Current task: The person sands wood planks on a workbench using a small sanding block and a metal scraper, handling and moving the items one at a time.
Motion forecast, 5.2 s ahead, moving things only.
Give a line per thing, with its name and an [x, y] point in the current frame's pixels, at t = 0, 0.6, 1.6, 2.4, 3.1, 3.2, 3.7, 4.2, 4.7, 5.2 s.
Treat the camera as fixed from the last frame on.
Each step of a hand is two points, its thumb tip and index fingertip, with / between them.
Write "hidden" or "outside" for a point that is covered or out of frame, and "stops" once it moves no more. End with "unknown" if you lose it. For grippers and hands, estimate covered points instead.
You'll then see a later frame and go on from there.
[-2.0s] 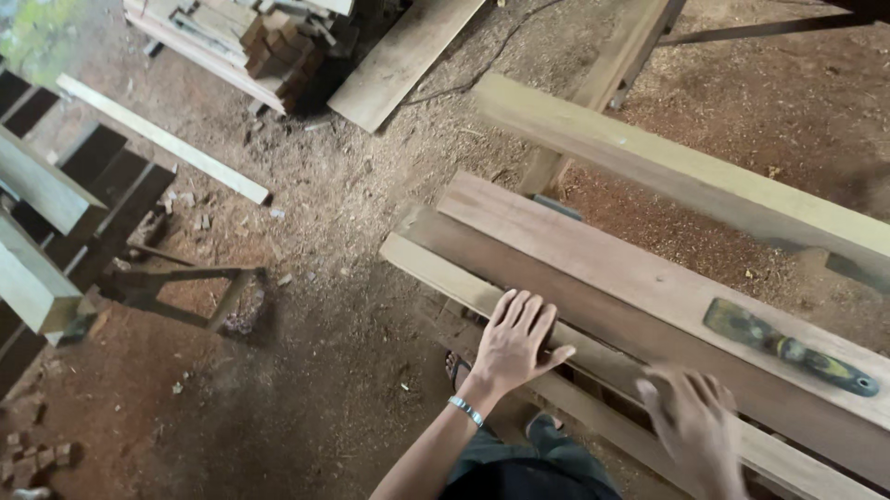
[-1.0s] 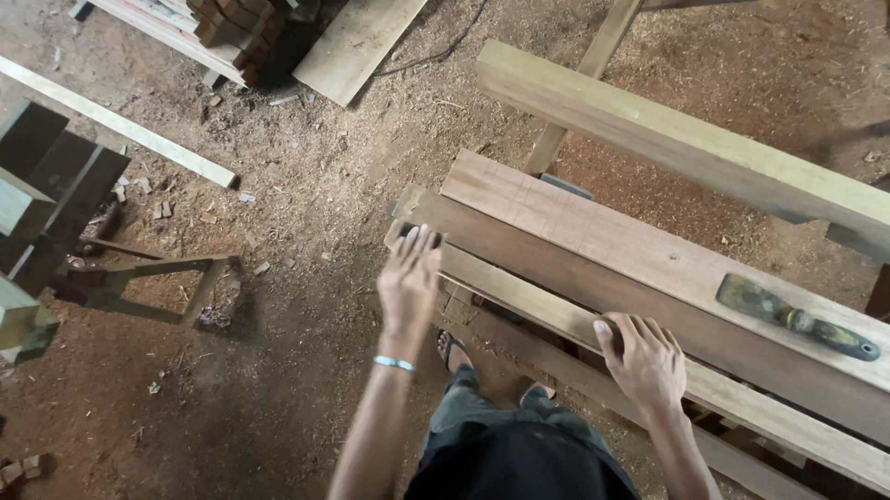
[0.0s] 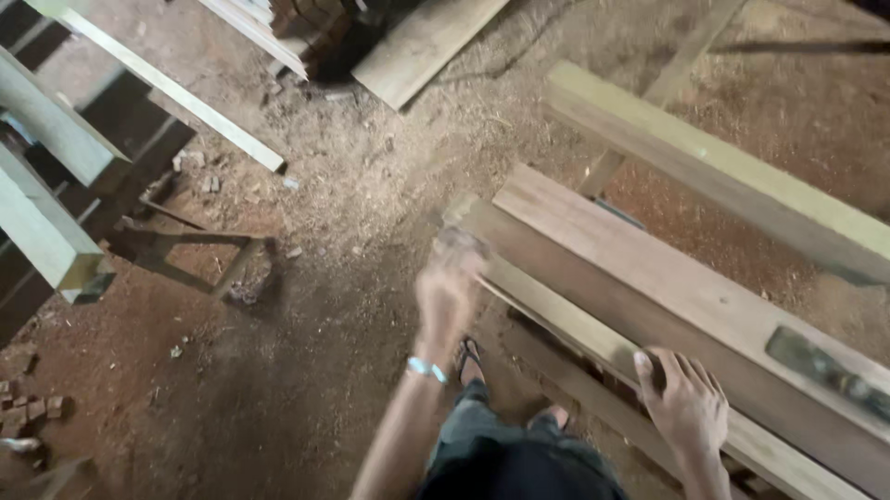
dark grey folded sandpaper: [460, 244] [574, 296] [548, 273] [536, 287] [549, 283] [550, 281] [479, 228] [457, 281] [534, 310] [556, 338]
left hand: [482, 259]/[488, 248] [555, 307]/[565, 299] [558, 285]/[557, 286] [539, 310]/[542, 290] [558, 314]/[553, 281] [563, 312]/[559, 282] [505, 248]/[504, 232] [426, 274]/[452, 263] [497, 293]/[547, 276] [522, 346]/[539, 384]
right hand: [640, 349]/[650, 346] [639, 351]/[653, 349] [642, 355]/[657, 352] [644, 354]/[656, 351] [642, 351]/[656, 349] [642, 352]/[656, 349] [644, 355]/[655, 351] [644, 354]/[652, 352] [651, 356]/[647, 349] [553, 388]/[567, 365]

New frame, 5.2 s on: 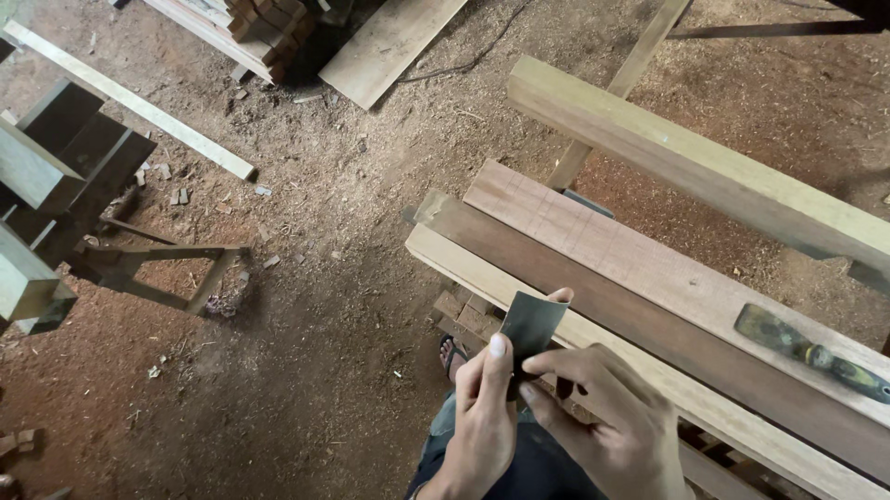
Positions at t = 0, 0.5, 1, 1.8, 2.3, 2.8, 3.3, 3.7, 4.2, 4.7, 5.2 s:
dark grey folded sandpaper: [530, 333] [548, 338] [555, 345] [556, 343] [556, 344] [562, 345] [568, 345] [571, 346] [559, 358] [554, 356] [565, 352]
left hand: [497, 344]/[516, 380] [517, 352]/[564, 354] [538, 354]/[573, 364] [540, 354]/[576, 335] [538, 355]/[580, 348] [536, 355]/[572, 332] [533, 355]/[572, 373] [531, 355]/[580, 371] [516, 342]/[573, 343] [505, 336]/[568, 324] [535, 362]/[580, 325]
right hand: [526, 382]/[539, 359] [534, 395]/[544, 371] [543, 400]/[558, 379] [547, 390]/[562, 378] [546, 386]/[562, 381] [543, 386]/[560, 383] [541, 392]/[560, 381] [543, 390]/[563, 382] [567, 392]/[582, 388] [683, 356]/[695, 356] [572, 423]/[586, 401]

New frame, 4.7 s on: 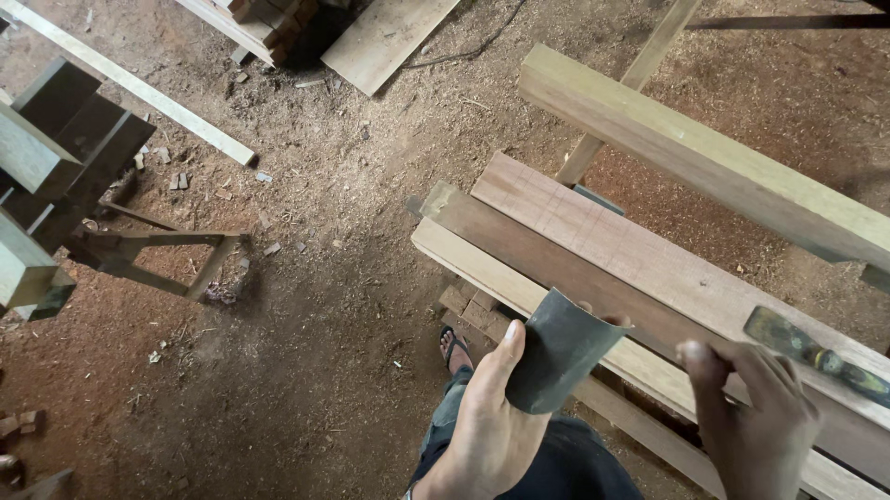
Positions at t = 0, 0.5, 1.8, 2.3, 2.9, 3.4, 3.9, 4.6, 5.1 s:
dark grey folded sandpaper: [560, 350] [573, 348] [584, 345] [587, 344] [571, 356] [575, 357] [589, 360] [606, 388] [607, 393]
left hand: [510, 330]/[574, 317] [543, 358]/[588, 319] [563, 352]/[596, 319] [563, 352]/[597, 320] [525, 329]/[591, 325] [530, 331]/[597, 327] [540, 372]/[573, 376] [568, 400]/[633, 366] [573, 402]/[633, 366]
right hand: [690, 350]/[702, 351] [578, 419]/[592, 396] [570, 397]/[588, 388] [574, 396]/[592, 387] [724, 366]/[730, 377] [697, 362]/[711, 365] [574, 440]/[585, 413] [571, 446]/[573, 423] [585, 441]/[580, 421]

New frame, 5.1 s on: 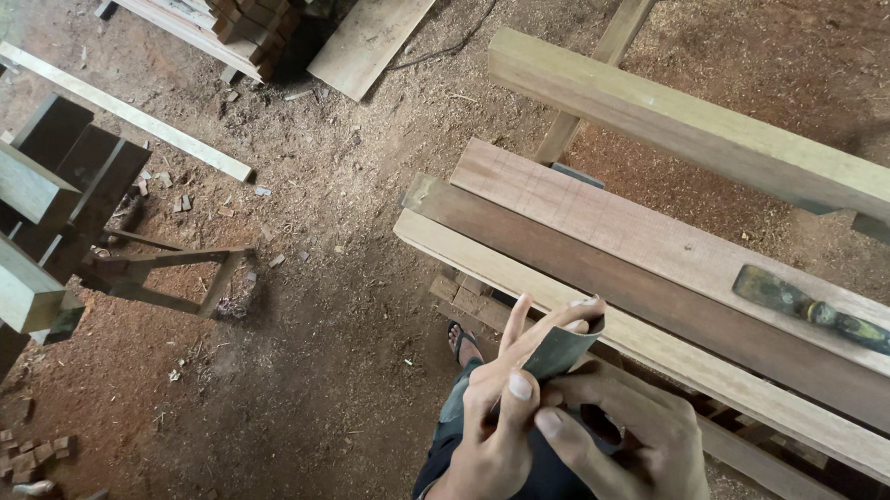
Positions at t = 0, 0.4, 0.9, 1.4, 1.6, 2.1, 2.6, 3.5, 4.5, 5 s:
dark grey folded sandpaper: [559, 354] [560, 357] [448, 346] [519, 279] [593, 308] [470, 290] [487, 328] [508, 338] [492, 350] [469, 320]
left hand: [520, 363]/[590, 328] [521, 366]/[589, 328] [409, 362]/[427, 330] [518, 308]/[508, 281] [604, 329]/[609, 302] [464, 297]/[477, 292] [451, 308]/[481, 310] [396, 308]/[397, 337] [473, 362]/[470, 313] [465, 326]/[461, 299]
right hand: [555, 409]/[551, 390] [557, 412]/[553, 394] [563, 422]/[563, 409] [695, 338]/[705, 341] [685, 331]/[690, 328] [676, 330]/[678, 328] [522, 367]/[509, 321] [512, 348]/[513, 331] [531, 344]/[527, 344] [484, 348]/[489, 340]

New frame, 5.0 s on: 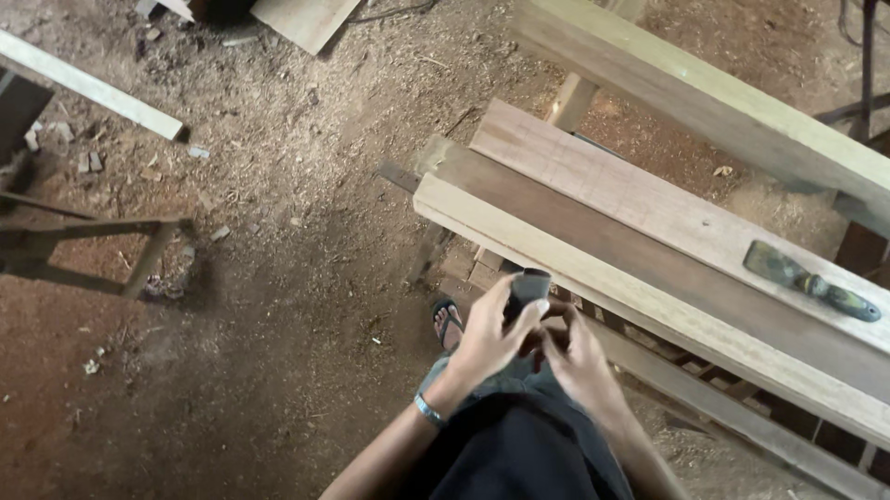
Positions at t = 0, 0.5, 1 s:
dark grey folded sandpaper: [528, 294] [540, 269] [532, 254]
left hand: [537, 301]/[527, 273] [529, 285]/[525, 254] [502, 267]/[519, 239]
right hand: [540, 323]/[539, 314] [577, 282]/[594, 244] [591, 271]/[600, 239]

